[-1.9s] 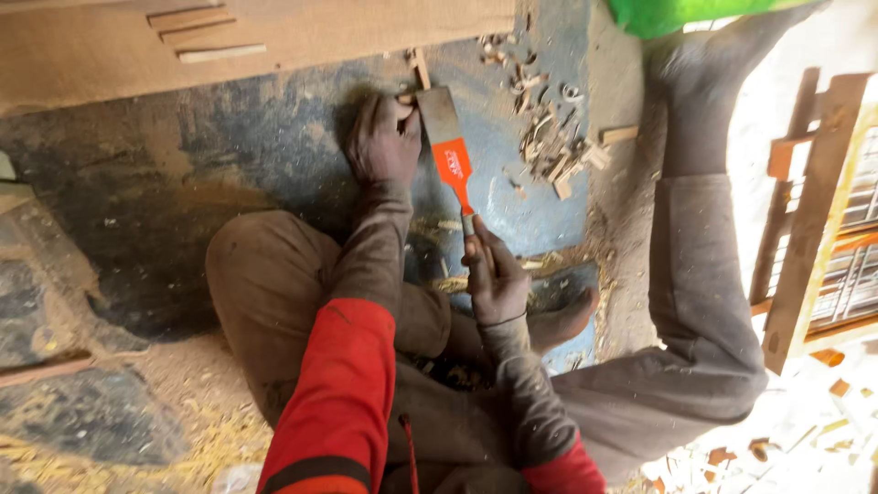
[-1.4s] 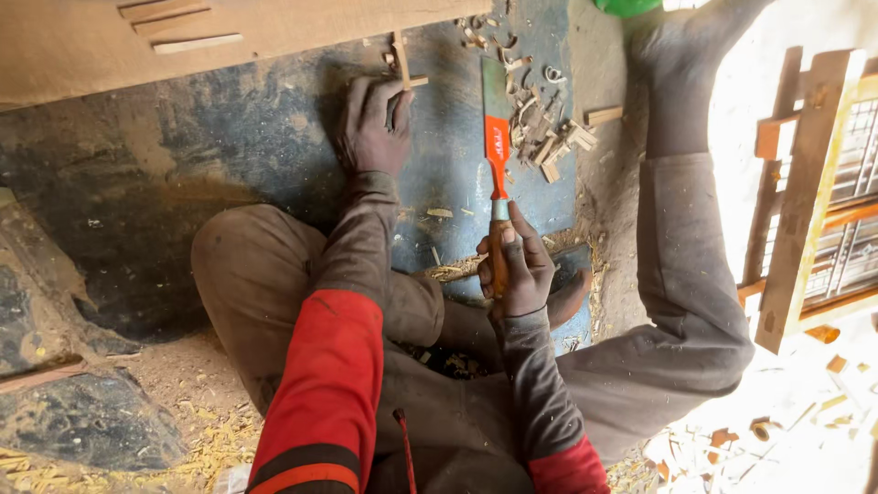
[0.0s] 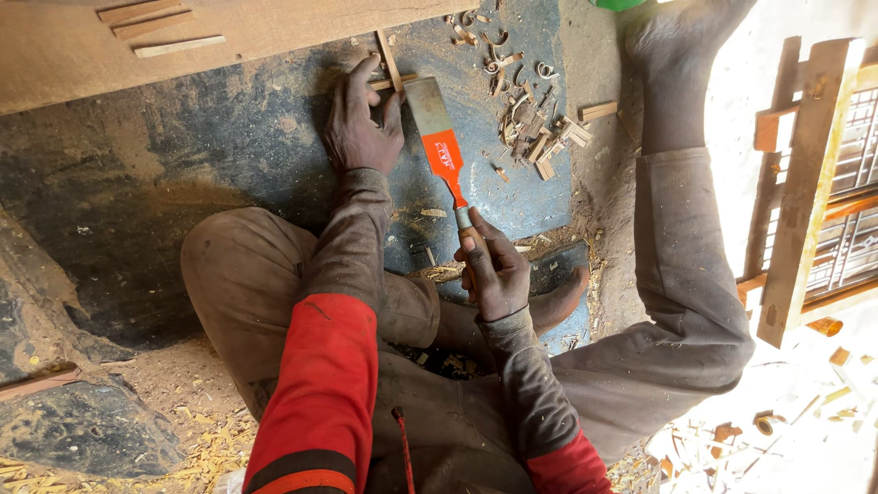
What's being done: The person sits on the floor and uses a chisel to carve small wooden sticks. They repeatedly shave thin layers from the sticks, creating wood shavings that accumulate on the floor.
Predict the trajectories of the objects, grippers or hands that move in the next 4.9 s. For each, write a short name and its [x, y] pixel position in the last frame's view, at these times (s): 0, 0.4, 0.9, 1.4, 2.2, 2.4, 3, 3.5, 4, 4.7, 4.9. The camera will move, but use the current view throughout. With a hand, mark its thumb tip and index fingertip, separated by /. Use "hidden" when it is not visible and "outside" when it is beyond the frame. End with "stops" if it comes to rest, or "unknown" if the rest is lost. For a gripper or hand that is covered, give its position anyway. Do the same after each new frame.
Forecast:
wide orange chisel with wooden handle: [444, 159] [435, 155] [423, 129] [429, 150] [414, 115] [410, 131] [488, 167] [469, 160] [428, 148] [425, 154] [421, 150]
small pale wooden stick: [390, 60] [389, 52] [385, 36] [393, 52] [381, 29] [387, 60] [381, 54] [375, 55] [380, 51] [383, 58] [384, 47]
left hand: [396, 94]/[370, 58] [391, 99]/[368, 62] [392, 100]/[361, 67] [388, 98]/[355, 64] [389, 103]/[357, 72] [389, 106]/[359, 73] [387, 90]/[376, 86] [382, 97]/[381, 87] [384, 94]/[362, 64] stops
right hand: [469, 241]/[473, 213] [461, 239]/[466, 213] [455, 221]/[460, 196] [451, 224]/[459, 195] [445, 215]/[450, 188] [438, 201]/[442, 177] [500, 252]/[502, 226] [488, 242]/[492, 218] [457, 229]/[460, 203] [449, 232]/[455, 207] [445, 228]/[452, 200]

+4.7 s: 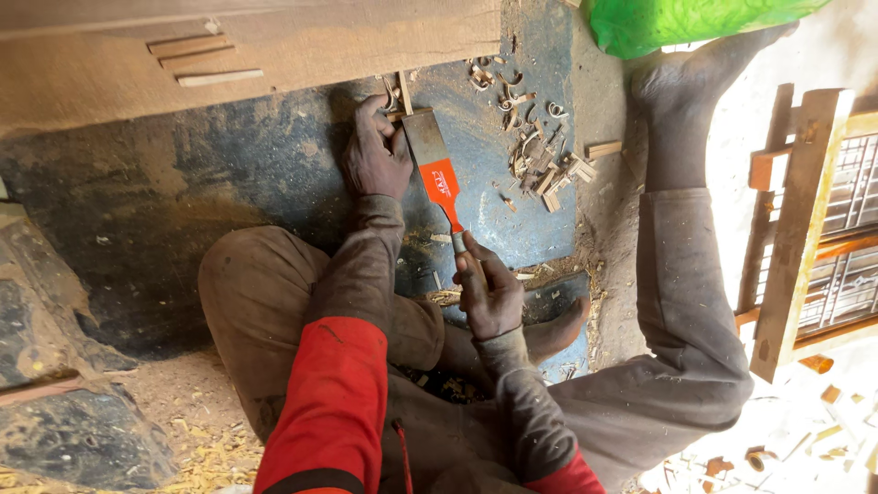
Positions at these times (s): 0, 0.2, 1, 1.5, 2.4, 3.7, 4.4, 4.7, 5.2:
wide orange chisel with wooden handle: [442, 185] [440, 181] [440, 179] [437, 162] [428, 139] [449, 189] [437, 181] [436, 143] [432, 171]
small pale wooden stick: [405, 93] [405, 83] [404, 77] [403, 68] hidden [408, 97] [409, 86] [414, 43] [407, 84]
right hand: [462, 260]/[467, 236] [460, 257]/[466, 229] [462, 269]/[464, 242] [459, 262]/[461, 236] [454, 233]/[455, 208] [469, 265]/[473, 238] [458, 267]/[457, 245] [459, 247]/[449, 239] [454, 243]/[451, 214]

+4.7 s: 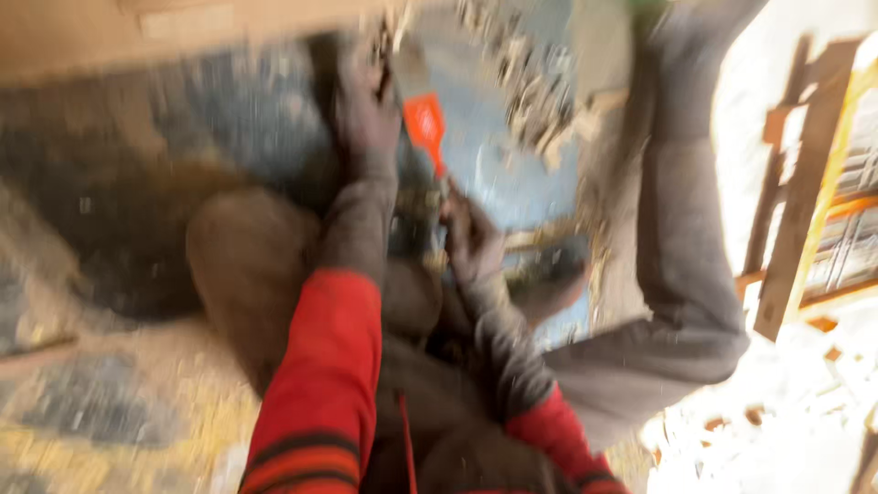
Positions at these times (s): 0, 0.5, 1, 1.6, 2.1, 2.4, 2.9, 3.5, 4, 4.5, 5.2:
wide orange chisel with wooden handle: [425, 123] [422, 150] [434, 179] [427, 173] [427, 168] [418, 174] [416, 131] [496, 187] [477, 201] [468, 197] [440, 155]
small pale wooden stick: [399, 30] [395, 71] [401, 88] [397, 79] [396, 74] [387, 85] [388, 49] [389, 80] [401, 78] [395, 75] [398, 68]
left hand: [399, 119]/[371, 90] [398, 119]/[370, 87] [395, 114]/[366, 78] [387, 98]/[363, 65] [389, 112]/[359, 79] [385, 104]/[358, 73] [391, 113]/[360, 82] [393, 112]/[385, 102] [395, 111]/[392, 103] [397, 111]/[395, 102] [396, 109]/[379, 69]
right hand: [453, 224]/[443, 218] [446, 217]/[443, 191] [456, 249]/[462, 224] [446, 234]/[452, 208] [444, 226]/[451, 199] [437, 224]/[443, 198] [433, 220]/[439, 194] [519, 270]/[511, 245] [499, 274]/[496, 252] [491, 267]/[488, 245] [462, 230]/[466, 205]

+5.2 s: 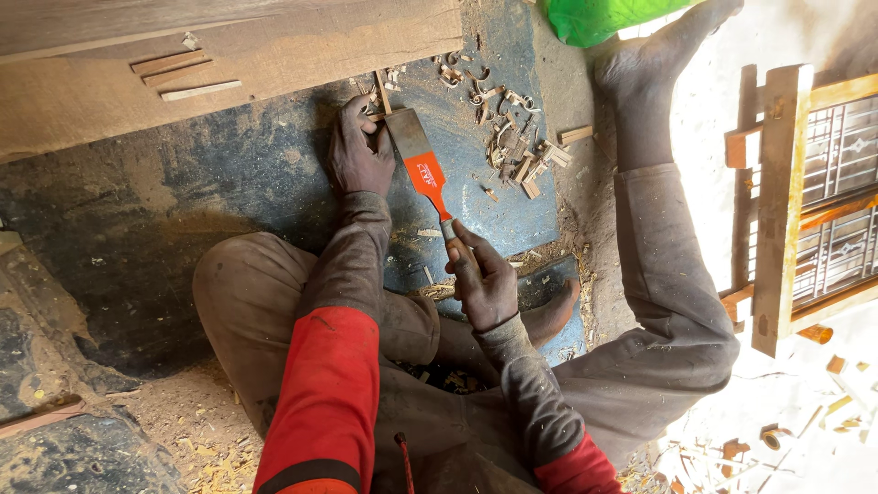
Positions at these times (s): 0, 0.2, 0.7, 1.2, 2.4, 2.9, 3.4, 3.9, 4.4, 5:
wide orange chisel with wooden handle: [427, 176] [423, 178] [410, 175] [410, 163] [488, 231] [487, 240] [486, 253] [530, 266] [593, 251] [565, 236]
small pale wooden stick: [383, 92] [383, 91] [375, 91] [379, 88] [372, 106] [277, 116] [199, 63] stops
left hand: [384, 130]/[365, 94] [382, 132]/[361, 93] [378, 118]/[337, 87] [380, 130]/[356, 100] [361, 131]/[353, 127] [259, 138]/[252, 132] [158, 101]/[129, 96] [367, 272]/[359, 257] [239, 139]/[154, 71] [213, 95]/[158, 34]
right hand: [451, 249]/[455, 223] [449, 253]/[454, 227] [442, 245]/[438, 219] [429, 236]/[433, 207] [508, 308]/[504, 278] [509, 315]/[504, 289] [508, 326]/[503, 299] [542, 354]/[541, 320] [578, 342]/[584, 310] [560, 321]/[568, 290]

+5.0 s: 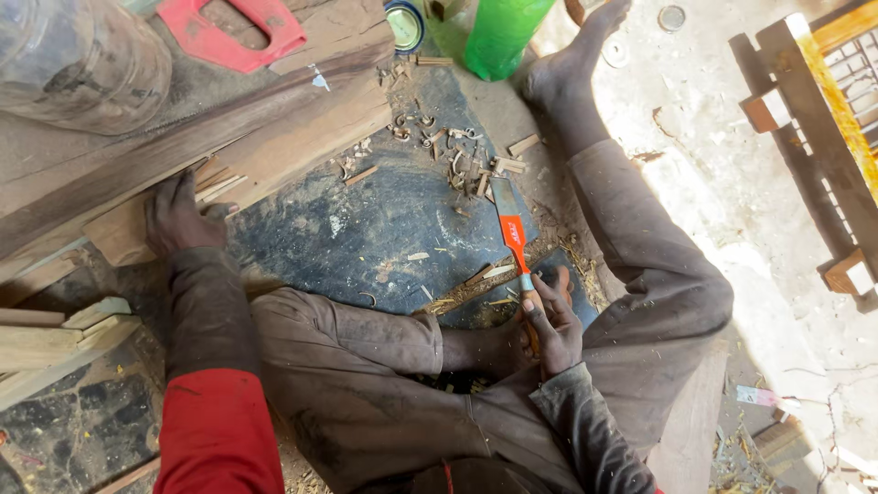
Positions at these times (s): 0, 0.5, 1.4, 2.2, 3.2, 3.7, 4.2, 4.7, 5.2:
wide orange chisel with wooden handle: [513, 233] [511, 241] [553, 228] [567, 221] [543, 230] [528, 246] [522, 240] [535, 234] [533, 231]
small brown wooden stick: hidden hidden [483, 181] [521, 159] [395, 183] [350, 175] [355, 174] [361, 174] [351, 167]
left hand: [228, 204]/[187, 176] [233, 204]/[190, 173] [477, 199]/[468, 196] [513, 169]/[512, 152] [380, 179]/[378, 172] [325, 186]/[337, 185] [349, 189]/[351, 183] [359, 185]/[354, 174] [366, 183]/[364, 179]
right hand: [526, 305]/[532, 278] [524, 313]/[528, 286] [552, 296]/[557, 273] [568, 286]/[570, 264] [549, 289]/[551, 268] [528, 302]/[531, 284] [523, 298]/[526, 280] [541, 296]/[544, 278] [543, 293]/[549, 274]

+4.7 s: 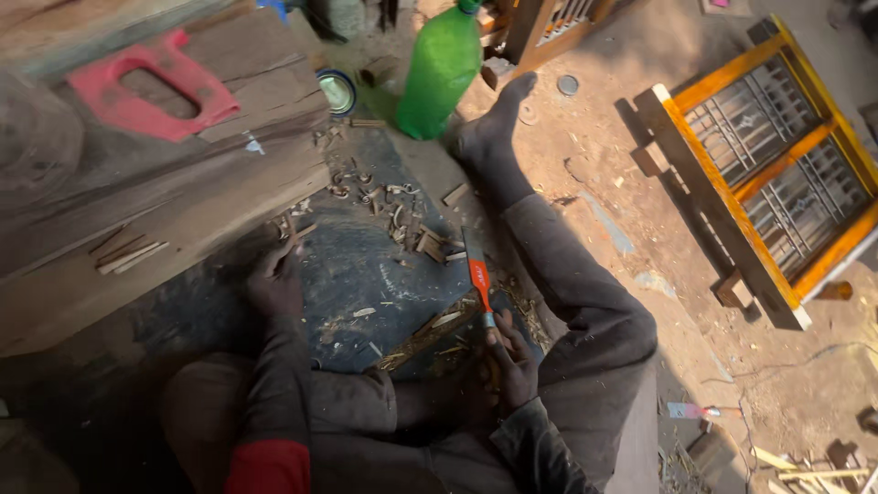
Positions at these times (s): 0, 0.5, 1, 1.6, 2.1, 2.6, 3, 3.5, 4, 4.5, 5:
wide orange chisel with wooden handle: [479, 276] [477, 274] [468, 269] [348, 269] [357, 267] [349, 270] [338, 260] [339, 268] [344, 260] [339, 260] [331, 250]
small brown wooden stick: [298, 239] [286, 233] [299, 225] [301, 226] [300, 225] [299, 223] [289, 215] [299, 222] [296, 217] [293, 209] [289, 205]
left hand: [296, 251]/[290, 239] [304, 248]/[301, 243] [316, 245]/[290, 238] [315, 251]/[285, 244] [318, 243]/[291, 235] [313, 246]/[284, 239] [311, 247]/[278, 238] [313, 245]/[278, 235] [311, 244]/[274, 235] stops
right hand: [494, 336]/[494, 317] [495, 333]/[498, 312] [487, 334]/[493, 305] [388, 321]/[390, 298] [396, 322]/[400, 298] [388, 322]/[391, 299] [379, 319]/[380, 295] [378, 315]/[380, 293] [377, 310]/[378, 287] [384, 319]/[385, 298] [376, 305]/[376, 284]

